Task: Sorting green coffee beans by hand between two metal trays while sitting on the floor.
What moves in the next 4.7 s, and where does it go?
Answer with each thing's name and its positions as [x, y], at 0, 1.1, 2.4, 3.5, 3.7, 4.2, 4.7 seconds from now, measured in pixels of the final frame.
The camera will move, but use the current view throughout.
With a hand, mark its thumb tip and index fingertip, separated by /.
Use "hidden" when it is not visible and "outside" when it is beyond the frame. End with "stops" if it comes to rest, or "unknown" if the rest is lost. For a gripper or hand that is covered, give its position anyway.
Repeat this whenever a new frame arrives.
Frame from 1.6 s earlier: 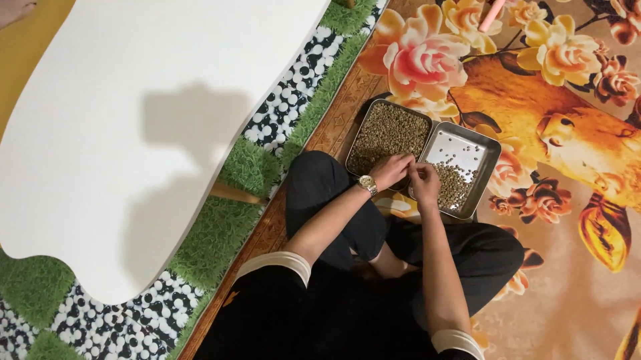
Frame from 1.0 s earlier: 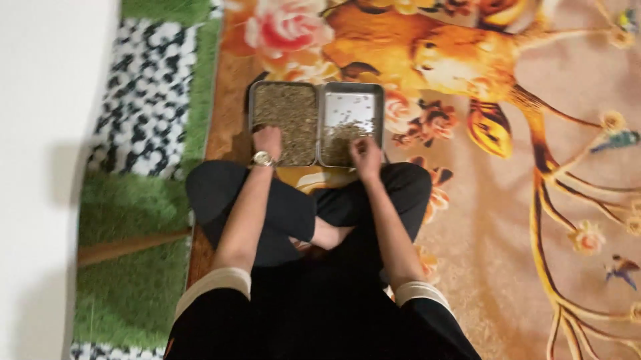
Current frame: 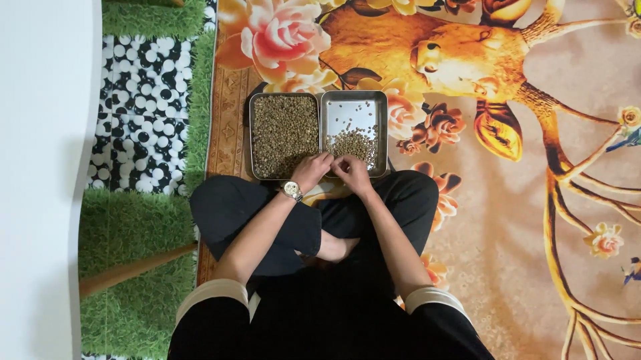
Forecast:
left hand: [330, 166]/[330, 161] [310, 147]/[306, 137] [326, 156]/[325, 139] [327, 170]/[325, 161] [309, 148]/[307, 140] [284, 146]/[285, 148] [305, 138]/[309, 143]
right hand: [332, 167]/[335, 166] [341, 160]/[345, 157] [332, 160]/[335, 158] [324, 170]/[328, 167] [338, 165]/[341, 162] [351, 162]/[352, 158] [336, 160]/[339, 157]

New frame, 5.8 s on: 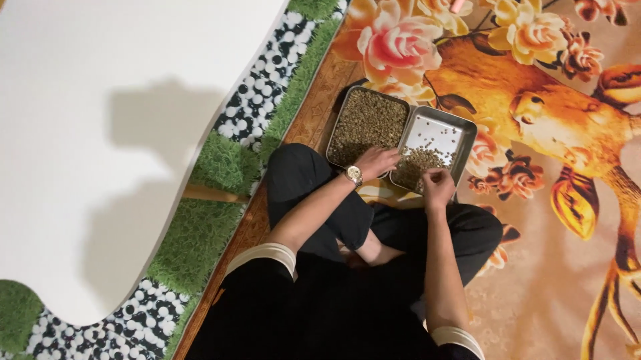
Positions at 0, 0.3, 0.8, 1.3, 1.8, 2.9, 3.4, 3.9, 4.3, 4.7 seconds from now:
left hand: [400, 169]/[396, 162] [400, 172]/[404, 167] [405, 159]/[398, 159] [387, 125]/[390, 119] [390, 121]/[392, 115] [407, 172]/[422, 166] [409, 178]/[417, 169] [399, 176]/[402, 164] [392, 171]/[399, 164] [401, 153]/[399, 154]
right hand: [426, 174]/[428, 172] [405, 170]/[405, 174] [415, 170]/[418, 170] [428, 170]/[430, 168] [426, 169]/[427, 167] [409, 174]/[411, 178] [420, 179]/[423, 178] [420, 181]/[425, 178] [430, 187]/[434, 185] [426, 174]/[424, 173]

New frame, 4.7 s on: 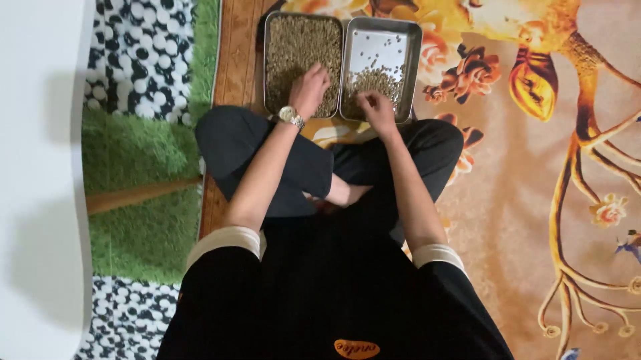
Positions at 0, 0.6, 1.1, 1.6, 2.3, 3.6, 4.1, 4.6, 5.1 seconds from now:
left hand: [327, 80]/[326, 81] [337, 86]/[332, 86] [334, 89]/[333, 89] [339, 114]/[327, 107] [337, 109]/[335, 92] [346, 102]/[347, 97] [345, 104]/[350, 90] [330, 101]/[330, 92] [325, 98]/[329, 90]
right hand: [359, 98]/[357, 97] [339, 80]/[339, 88] [333, 87]/[339, 93] [354, 103]/[363, 92] [355, 110]/[355, 109] [346, 102]/[346, 101] [342, 103]/[344, 108] [370, 103]/[377, 96] [359, 104]/[359, 104]

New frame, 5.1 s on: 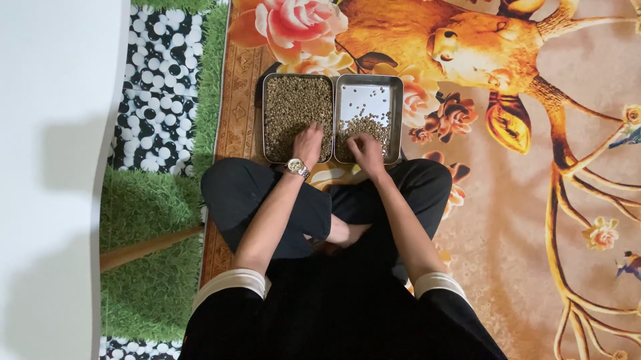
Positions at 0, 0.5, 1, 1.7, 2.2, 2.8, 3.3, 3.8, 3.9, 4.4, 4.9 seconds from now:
green coffee bean: hidden [320, 125] [335, 130] [310, 121] [311, 124] [353, 120] hidden hidden hidden hidden hidden
left hand: [316, 137]/[319, 130] [319, 132]/[319, 130] [331, 130]/[327, 127] [308, 120]/[308, 119] [309, 119]/[310, 119] [315, 121]/[311, 120] [320, 121]/[317, 121] [318, 114]/[309, 123] [320, 123]/[311, 130] [325, 151]/[320, 140] [319, 131]/[317, 123]
right hand: [348, 141]/[349, 141] [318, 132]/[323, 132] [341, 131]/[342, 137] [311, 123]/[314, 122] [308, 128]/[314, 122] [350, 120]/[349, 124] [316, 133]/[323, 128] [314, 128]/[325, 123] [318, 125]/[319, 129] [324, 148]/[324, 150] [355, 149]/[362, 142]

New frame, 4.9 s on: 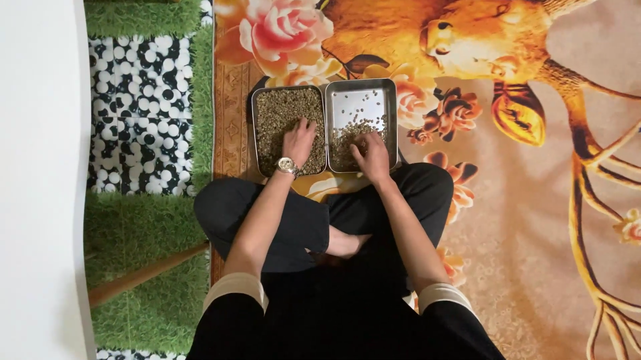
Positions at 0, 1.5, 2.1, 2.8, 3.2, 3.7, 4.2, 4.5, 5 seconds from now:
left hand: [315, 133]/[313, 125] [323, 148]/[311, 151] [318, 140]/[312, 148] [331, 133]/[317, 135] [320, 126]/[313, 128] [322, 129]/[316, 132] [321, 144]/[312, 139] [323, 146]/[313, 138] [326, 151]/[315, 142]
right hand: [351, 147]/[357, 140] [347, 132]/[338, 140] [314, 141]/[316, 143] [349, 128]/[348, 132] [307, 137]/[318, 129] [326, 132]/[327, 130] [325, 137]/[319, 143] [320, 136]/[316, 143] [325, 140]/[322, 143]

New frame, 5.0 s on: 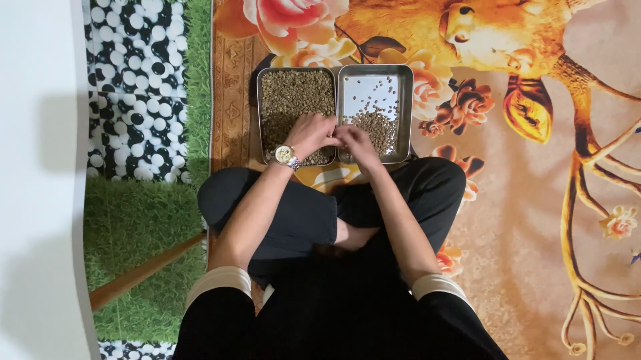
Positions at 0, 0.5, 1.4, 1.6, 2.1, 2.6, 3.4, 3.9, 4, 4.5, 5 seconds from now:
left hand: [338, 143]/[327, 133] [315, 118]/[314, 94] [310, 97]/[311, 101] [349, 135]/[349, 132] [361, 139]/[356, 135] [360, 145]/[359, 138] [317, 106]/[315, 100] [361, 141]/[358, 138] [360, 143]/[357, 134] [318, 105]/[316, 101] [310, 109]/[316, 102]
right hand: [339, 132]/[334, 134] [351, 121]/[357, 119] [373, 135]/[374, 135] [363, 139]/[364, 140] [378, 128]/[386, 125] [363, 146]/[361, 144] [372, 134]/[374, 135] [363, 139]/[361, 142] [361, 140]/[362, 141] [369, 135]/[373, 130] [369, 133]/[370, 133]

